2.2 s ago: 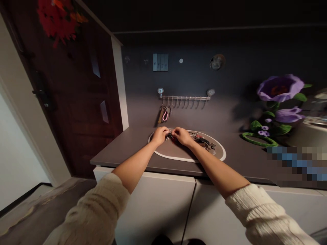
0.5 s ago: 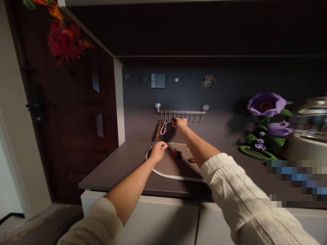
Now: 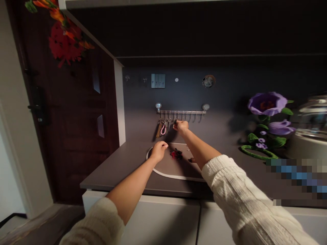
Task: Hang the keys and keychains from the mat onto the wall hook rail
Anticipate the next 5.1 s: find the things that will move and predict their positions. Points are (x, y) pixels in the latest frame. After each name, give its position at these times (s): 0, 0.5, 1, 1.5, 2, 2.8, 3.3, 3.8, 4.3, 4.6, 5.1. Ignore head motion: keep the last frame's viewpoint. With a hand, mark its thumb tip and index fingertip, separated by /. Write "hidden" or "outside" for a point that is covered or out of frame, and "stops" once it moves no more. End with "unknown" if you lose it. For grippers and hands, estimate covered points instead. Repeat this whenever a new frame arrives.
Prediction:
keys with red keychain: (174, 154) (174, 154) (174, 154) (172, 153) (172, 149) (172, 148) (177, 144) (183, 130) (180, 123) (178, 124) (178, 127)
left hand: (166, 146)/(168, 147) (169, 148)/(170, 149) (172, 152)/(172, 154) (169, 149)/(170, 151) (168, 145)/(169, 147) (169, 142)/(169, 144) (167, 144)/(169, 146) stops
right hand: (176, 121)/(175, 121) (176, 130)/(177, 132) (176, 147)/(176, 147) (175, 150)/(173, 151) (174, 148)/(173, 148) (173, 144)/(173, 144) (178, 138)/(179, 139) (183, 123)/(183, 125) (181, 117)/(180, 118) (180, 117)/(179, 118) (178, 121)/(176, 122)

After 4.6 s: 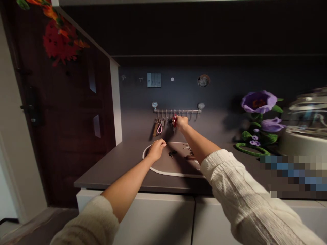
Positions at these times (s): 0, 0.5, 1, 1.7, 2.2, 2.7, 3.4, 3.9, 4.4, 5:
small black keys: (172, 154) (172, 154) (172, 154) (172, 154) (173, 154) (174, 153) (171, 151) (172, 149) (174, 148) (181, 140)
left hand: (165, 144)/(166, 146) (164, 144)/(165, 146) (164, 144)/(166, 146) (169, 149)/(170, 151) (173, 152)/(172, 152) (171, 148)/(171, 150) (168, 145)/(169, 146) stops
right hand: (176, 116)/(175, 117) (174, 119)/(173, 121) (174, 124)/(175, 125) (177, 145)/(177, 146) (177, 150)/(175, 151) (177, 151)/(175, 151) (174, 148)/(174, 148) (172, 146)/(173, 147) (174, 144)/(175, 145) (181, 136)/(181, 137)

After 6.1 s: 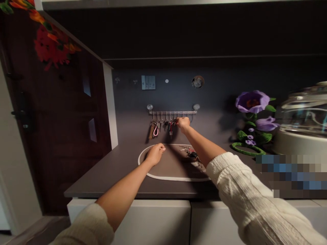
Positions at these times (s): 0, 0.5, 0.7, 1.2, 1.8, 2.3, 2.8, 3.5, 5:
left hand: (164, 149)/(164, 151) (164, 148)/(164, 151) (164, 149)/(164, 151) (164, 148)/(165, 149) (180, 146)/(181, 144) (184, 151)/(183, 151) (181, 147)/(181, 148) (180, 140)/(181, 142) (182, 141)/(184, 141)
right hand: (177, 119)/(175, 120) (177, 121)/(176, 122) (177, 122)/(176, 123) (182, 121)/(181, 122) (190, 137)/(191, 138) (193, 140)/(193, 141) (190, 142)/(191, 143) (187, 143)/(188, 143) (188, 138)/(189, 139)

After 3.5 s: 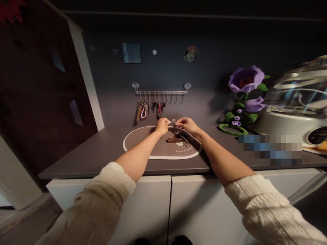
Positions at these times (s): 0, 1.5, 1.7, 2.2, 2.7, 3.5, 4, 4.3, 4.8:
silver keys on a ring: (172, 124) (175, 125) (175, 123) (174, 121) (170, 109) (168, 108) stops
left hand: (169, 122)/(170, 123) (171, 122)/(173, 122) (173, 120)/(174, 119) (172, 116)/(174, 117) (167, 114)/(169, 113) (163, 115)/(165, 114) (165, 116)/(167, 116) (170, 120)/(172, 119) (177, 131)/(177, 130)
right hand: (175, 124)/(177, 124) (177, 119)/(178, 120) (176, 118)/(177, 120) (173, 116)/(174, 118) (171, 103)/(174, 106) unknown

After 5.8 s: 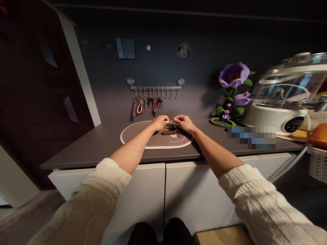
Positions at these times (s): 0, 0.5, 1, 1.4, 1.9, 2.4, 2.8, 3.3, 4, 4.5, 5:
keys with brown leather strap: (170, 130) (168, 129) (169, 128) (169, 128) (171, 123) (172, 111) (169, 104) (169, 105) stops
left hand: (168, 122)/(169, 123) (166, 116)/(168, 118) (168, 115)/(170, 116) (168, 113)/(170, 114) (166, 113)/(168, 114) (163, 114)/(165, 115) (162, 114)/(164, 116) (162, 114)/(164, 115) (162, 114)/(164, 115) (166, 116)/(167, 117) (170, 124)/(171, 124)
right hand: (174, 120)/(174, 120) (171, 119)/(172, 120) (171, 118)/(173, 120) (172, 117)/(174, 118) (175, 112)/(177, 113) (174, 98)/(176, 101) (171, 93)/(172, 95) unknown

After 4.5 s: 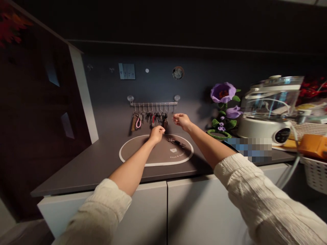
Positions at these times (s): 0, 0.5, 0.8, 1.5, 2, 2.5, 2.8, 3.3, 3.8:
dark key bunch with metal ring: (180, 144) (180, 144) (176, 142) (175, 141) (175, 140) (176, 137) (175, 132) (172, 119) (172, 115)
left hand: (164, 130)/(165, 131) (168, 138)/(169, 137) (168, 140)/(169, 139) (168, 141)/(169, 140) (167, 139)/(168, 138) (168, 136)/(169, 139) (168, 137)/(169, 140) (166, 136)/(168, 139) (165, 136)/(167, 139)
right hand: (174, 116)/(174, 116) (177, 136)/(177, 137) (175, 139)/(177, 141) (174, 140)/(175, 141) (174, 137)/(176, 137) (176, 132)/(177, 133) (176, 127)/(178, 128) (173, 114)/(174, 114) (173, 109)/(173, 108)

